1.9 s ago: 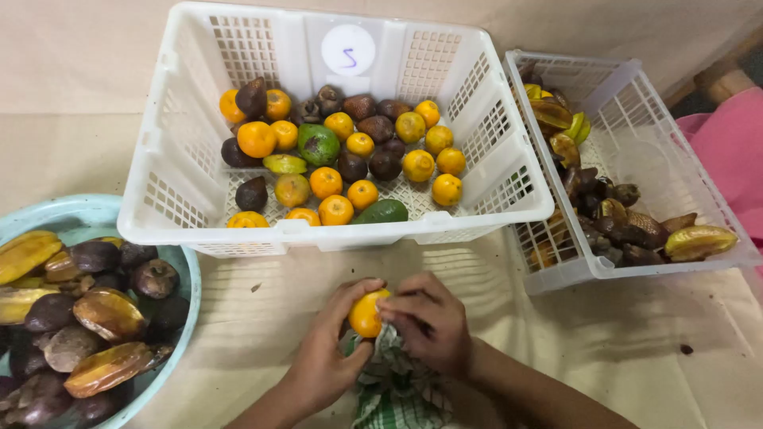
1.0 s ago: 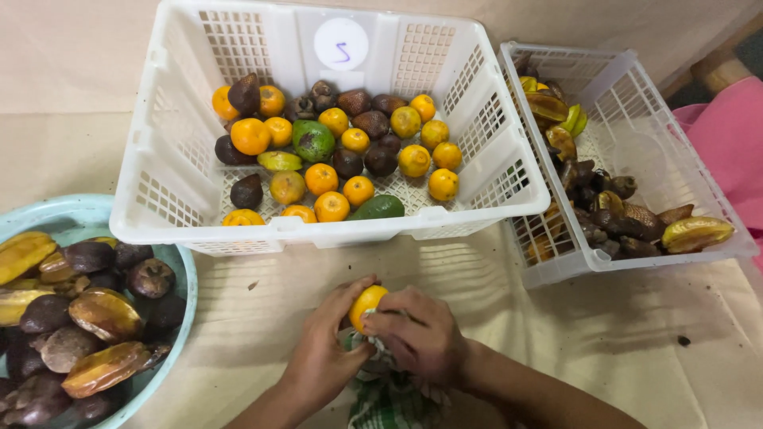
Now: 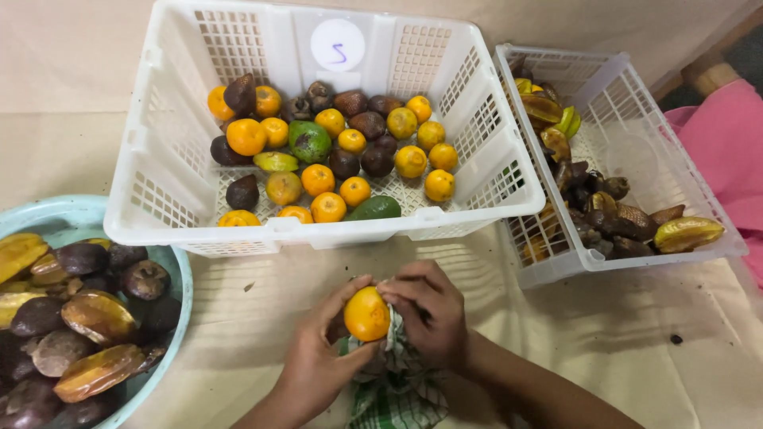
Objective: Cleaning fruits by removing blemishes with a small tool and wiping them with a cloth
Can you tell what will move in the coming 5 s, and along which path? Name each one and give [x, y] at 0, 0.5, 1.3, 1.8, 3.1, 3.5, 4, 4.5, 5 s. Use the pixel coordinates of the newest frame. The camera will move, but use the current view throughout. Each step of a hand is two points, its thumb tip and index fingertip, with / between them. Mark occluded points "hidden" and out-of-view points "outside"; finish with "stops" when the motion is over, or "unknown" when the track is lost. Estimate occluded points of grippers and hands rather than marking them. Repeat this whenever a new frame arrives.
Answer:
small orange citrus fruit: [366, 313] [366, 302] [367, 301] [358, 292] [369, 306] [365, 298] [369, 301] [379, 311] [379, 305]
green and white checked cloth: [396, 379] [396, 376] [396, 377] [391, 369] [396, 360] [392, 365] [391, 359] [394, 366] [390, 369]
left hand: [384, 343]/[369, 280] [375, 334]/[365, 275] [367, 318]/[369, 275] [352, 302]/[350, 263] [378, 326]/[375, 282] [371, 319]/[362, 281] [376, 326]/[360, 276] [383, 336]/[376, 288] [376, 332]/[372, 274]
right hand: [392, 292]/[382, 285] [388, 298]/[380, 289] [378, 340]/[371, 327] [395, 304]/[377, 290] [392, 293]/[389, 285] [396, 317]/[386, 313] [398, 297]/[397, 293] [399, 290]/[390, 287] [402, 311]/[399, 302]

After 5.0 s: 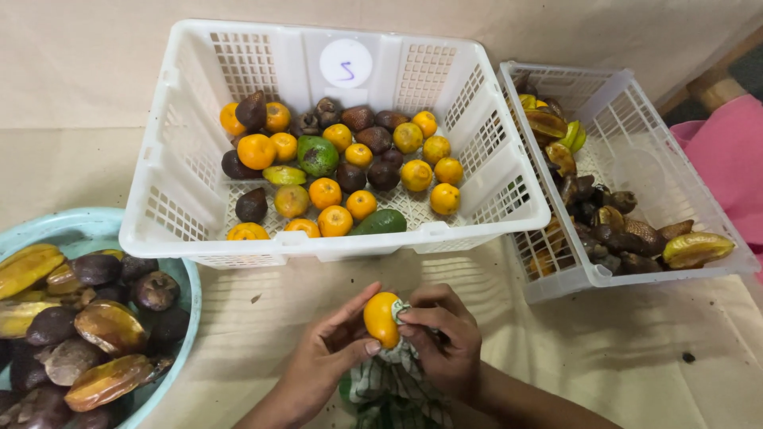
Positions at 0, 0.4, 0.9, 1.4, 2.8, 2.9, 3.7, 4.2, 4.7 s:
left hand: [380, 345]/[377, 287] [385, 360]/[379, 297] [394, 364]/[386, 299] [381, 352]/[388, 298] [363, 339]/[386, 294] [363, 338]/[392, 295] [368, 332]/[385, 294] [368, 324]/[382, 290] [360, 325]/[383, 296]
right hand: [406, 325]/[403, 316] [402, 359]/[391, 350] [402, 315]/[398, 310] [399, 349]/[396, 344] [391, 360]/[390, 353] [392, 351]/[391, 347] [404, 362]/[387, 349] [398, 336]/[392, 331] [389, 340]/[385, 336]

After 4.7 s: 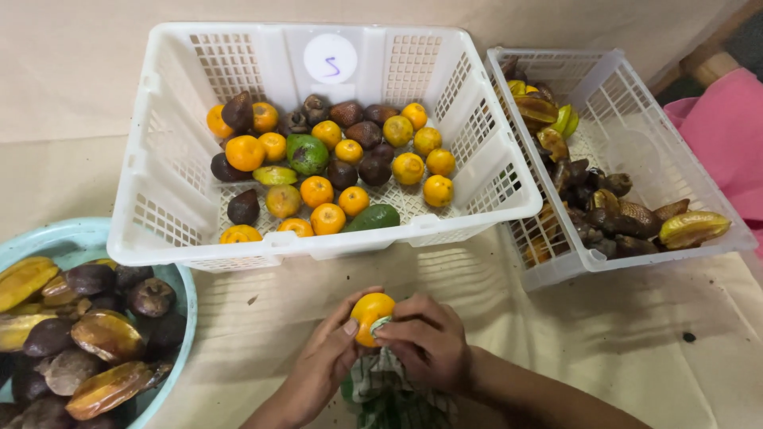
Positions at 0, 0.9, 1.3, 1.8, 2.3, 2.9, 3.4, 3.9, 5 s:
small orange citrus fruit: [373, 318] [362, 331] [356, 329] [357, 342] [369, 363] [352, 336] [347, 311] [355, 315] [368, 336]
left hand: [355, 321]/[379, 291] [347, 312]/[372, 307] [338, 303]/[356, 304] [345, 308]/[367, 320] [360, 324]/[370, 342] [339, 306]/[343, 309] [335, 300]/[349, 285] [358, 326]/[359, 288] [373, 338]/[375, 307]
right hand: [384, 335]/[380, 331] [378, 362]/[371, 349] [376, 366]/[364, 355] [367, 349]/[363, 341] [377, 346]/[371, 338] [366, 350]/[357, 309] [381, 336]/[369, 322] [383, 341]/[374, 338] [388, 319]/[384, 309]

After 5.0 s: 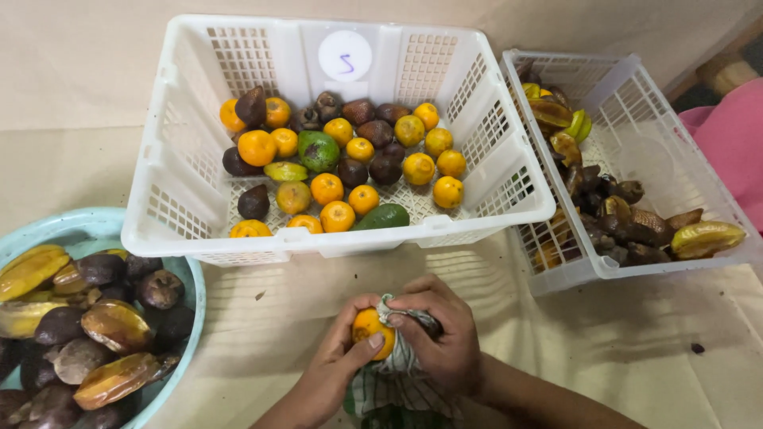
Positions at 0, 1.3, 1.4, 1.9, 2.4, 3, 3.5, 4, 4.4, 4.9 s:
small orange citrus fruit: [373, 332] [365, 322] [362, 318] [377, 332] [369, 328] [365, 337] [354, 330] [348, 324] [344, 321] [346, 316]
green and white checked cloth: [399, 381] [398, 385] [395, 386] [402, 382] [398, 380] [403, 382] [400, 391] [390, 400] [392, 398] [400, 390]
left hand: [379, 335]/[380, 303] [362, 318]/[366, 296] [359, 313]/[362, 293] [381, 338]/[388, 306] [373, 332]/[375, 306] [351, 308]/[376, 307] [327, 297]/[364, 305] [320, 288]/[360, 303] [312, 285]/[358, 301] [310, 289]/[345, 289]
right hand: [395, 315]/[391, 305] [388, 329]/[384, 320] [387, 335]/[380, 330] [401, 320]/[397, 311] [395, 326]/[393, 316] [388, 312]/[383, 305] [378, 338]/[372, 324] [368, 362]/[355, 353] [370, 362]/[357, 355] [384, 328]/[372, 319]

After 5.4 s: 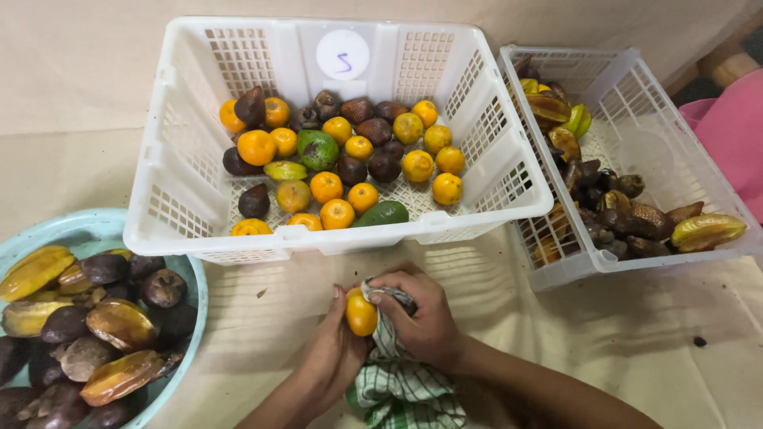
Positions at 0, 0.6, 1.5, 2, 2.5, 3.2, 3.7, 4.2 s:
small orange citrus fruit: [361, 311] [358, 293] [361, 285] [365, 287] [364, 286] [365, 288] [360, 283] [356, 282]
left hand: [337, 287]/[374, 279] [356, 285]/[361, 273] [373, 304]/[361, 264] [377, 307]/[364, 268] [378, 307]/[362, 267] [377, 311]/[363, 268] [370, 299]/[361, 268] [366, 297]/[355, 266]
right hand: [373, 295]/[371, 286] [374, 285]/[373, 278] [374, 296]/[369, 284] [379, 281]/[375, 269] [380, 296]/[373, 289] [385, 307]/[378, 301] [383, 315]/[378, 315] [379, 313]/[370, 311]

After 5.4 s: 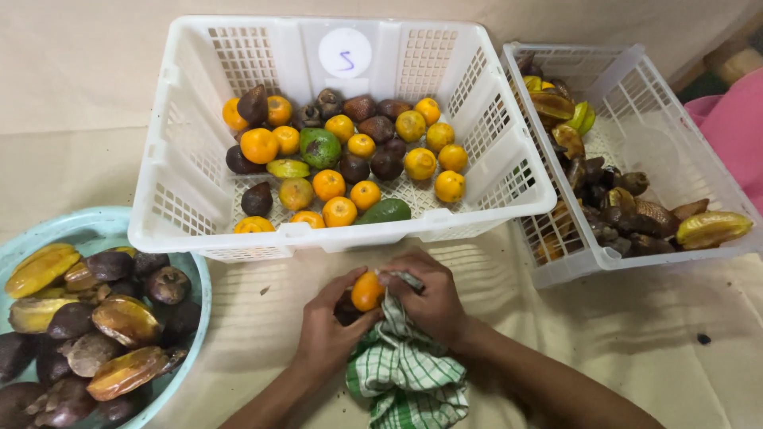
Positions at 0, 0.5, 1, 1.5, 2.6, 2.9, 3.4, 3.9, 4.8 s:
small orange citrus fruit: [368, 291] [368, 287] [365, 286] [362, 283] [360, 286] [365, 291] [368, 294] [376, 298] [389, 307]
left hand: [382, 312]/[363, 269] [381, 307]/[363, 268] [377, 308]/[360, 268] [377, 299]/[354, 267] [377, 306]/[353, 271] [384, 311]/[357, 274] [366, 311]/[372, 279] [383, 317]/[369, 283] [387, 321]/[391, 285]
right hand: [384, 277]/[381, 270] [387, 295]/[383, 287] [373, 304]/[373, 298] [384, 290]/[385, 283] [378, 300]/[376, 295] [396, 276]/[393, 272] [393, 291]/[391, 286] [388, 269]/[383, 271] [394, 280]/[390, 283]

